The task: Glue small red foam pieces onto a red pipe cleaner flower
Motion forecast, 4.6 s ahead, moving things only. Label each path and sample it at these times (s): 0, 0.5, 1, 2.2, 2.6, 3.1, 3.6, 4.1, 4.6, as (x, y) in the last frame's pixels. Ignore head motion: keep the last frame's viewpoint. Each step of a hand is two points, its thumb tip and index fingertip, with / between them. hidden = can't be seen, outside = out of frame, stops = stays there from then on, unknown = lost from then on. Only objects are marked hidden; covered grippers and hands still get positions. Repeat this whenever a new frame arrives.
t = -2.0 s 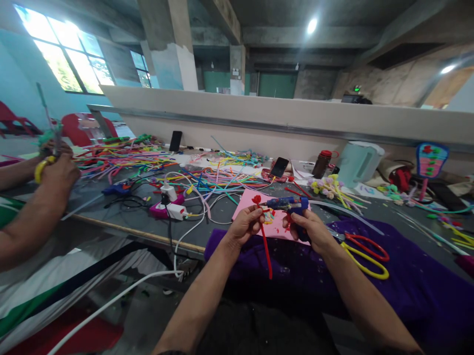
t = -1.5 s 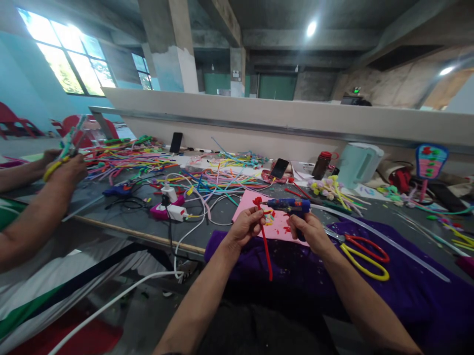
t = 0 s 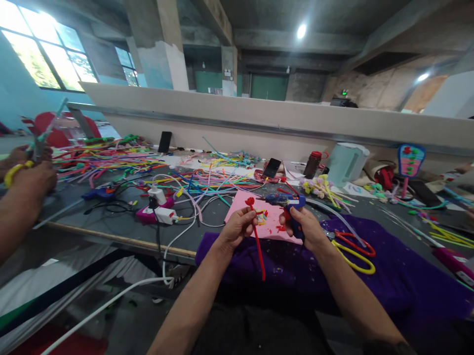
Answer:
right hand: (290, 209)/(286, 212) (284, 214)/(281, 218) (282, 216)/(279, 225) (285, 214)/(280, 217) (292, 205)/(281, 209) (290, 209)/(282, 214) (285, 214)/(284, 229) stops

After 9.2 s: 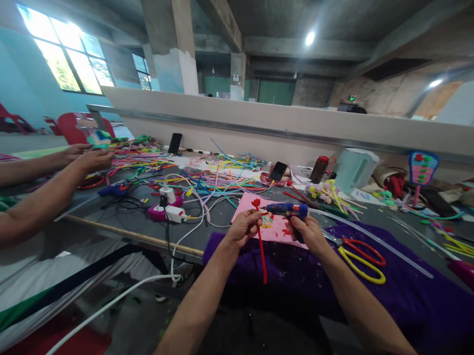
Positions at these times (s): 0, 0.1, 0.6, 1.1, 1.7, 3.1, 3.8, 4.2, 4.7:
blue hot glue gun: (291, 210) (293, 209) (292, 209) (291, 209) (291, 210) (301, 212) stops
red pipe cleaner flower: (261, 237) (261, 236) (260, 238) (261, 239) (260, 238) (260, 240) (263, 241) (263, 243) (257, 246)
left hand: (262, 213)/(260, 217) (262, 213)/(260, 218) (262, 214)/(260, 219) (263, 214)/(261, 219) (262, 214)/(261, 218) (264, 216)/(262, 221) (266, 217)/(265, 223) (266, 216)/(265, 222) (268, 223)/(270, 228)
right hand: (292, 217)/(292, 231) (293, 216)/(293, 231) (293, 218)/(293, 236) (291, 218)/(292, 237) (292, 218)/(294, 237) (282, 216)/(279, 211) (272, 220)/(271, 220) (272, 218)/(270, 217) (284, 207)/(281, 208)

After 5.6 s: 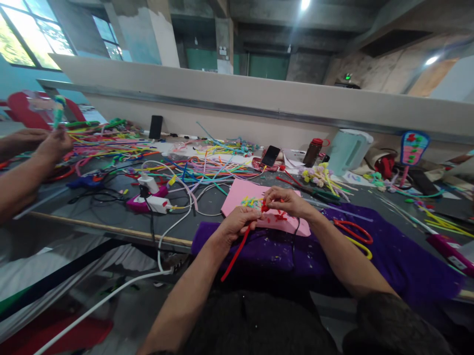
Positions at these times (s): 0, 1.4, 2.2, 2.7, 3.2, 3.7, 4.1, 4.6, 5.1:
red pipe cleaner flower: (247, 235) (249, 220) (255, 219) (254, 222) (255, 223) (256, 224) (257, 225) (254, 227) (257, 221)
left hand: (261, 214)/(264, 220) (249, 199)/(254, 200) (246, 197)/(246, 196) (247, 198)/(248, 199) (247, 199)/(248, 201) (248, 199)/(248, 201) (248, 200)/(247, 204) (250, 200)/(252, 204) (269, 213)/(267, 218)
right hand: (269, 206)/(267, 207) (261, 203)/(261, 208) (252, 202)/(253, 208) (250, 206)/(251, 211) (249, 206)/(251, 212) (249, 208)/(251, 214) (248, 209)/(252, 215) (260, 199)/(258, 204) (273, 222)/(262, 200)

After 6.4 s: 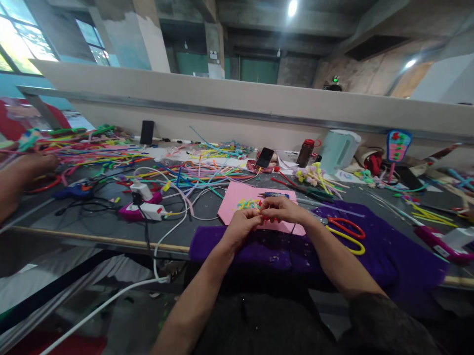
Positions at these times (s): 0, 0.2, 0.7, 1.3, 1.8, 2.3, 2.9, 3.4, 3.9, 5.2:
red pipe cleaner flower: (258, 211) (261, 210) (261, 209) (262, 209) (261, 209) (261, 209) (263, 211) (259, 206) (260, 207) (263, 226)
left hand: (264, 220)/(264, 223) (265, 222)/(266, 224) (263, 219)/(265, 222) (263, 219)/(264, 221) (263, 220)/(264, 221) (261, 219)/(262, 220) (261, 217)/(260, 217) (261, 210)/(261, 210) (259, 209)/(259, 211) (257, 203)/(260, 199)
right hand: (264, 216)/(262, 216) (265, 217)/(265, 218) (266, 217)/(265, 218) (265, 217)/(264, 217) (265, 216)/(263, 217) (265, 216)/(263, 217) (268, 195)/(262, 201) (265, 210)/(259, 201) (263, 215)/(258, 207) (264, 213)/(259, 220)

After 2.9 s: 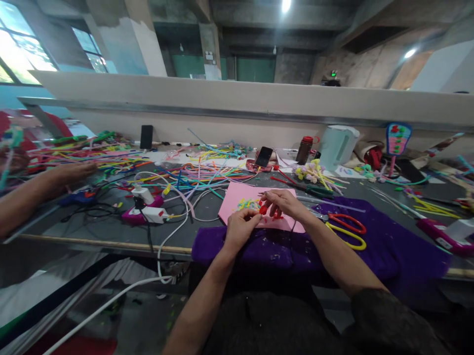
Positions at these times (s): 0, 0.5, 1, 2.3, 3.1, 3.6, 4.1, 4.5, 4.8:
red pipe cleaner flower: (263, 210) (258, 206) (259, 206) (262, 226) (260, 233) (258, 228) (258, 230) (261, 230) (261, 231)
left hand: (261, 216)/(260, 216) (260, 209)/(260, 210) (258, 209)/(258, 211) (255, 202)/(258, 199) (258, 205)/(260, 205) (265, 208)/(263, 209) stops
right hand: (267, 194)/(261, 201) (264, 209)/(258, 201) (262, 215)/(257, 207) (262, 212)/(258, 220) (256, 220)/(256, 230) (269, 203)/(267, 201) (267, 202)/(268, 205) stops

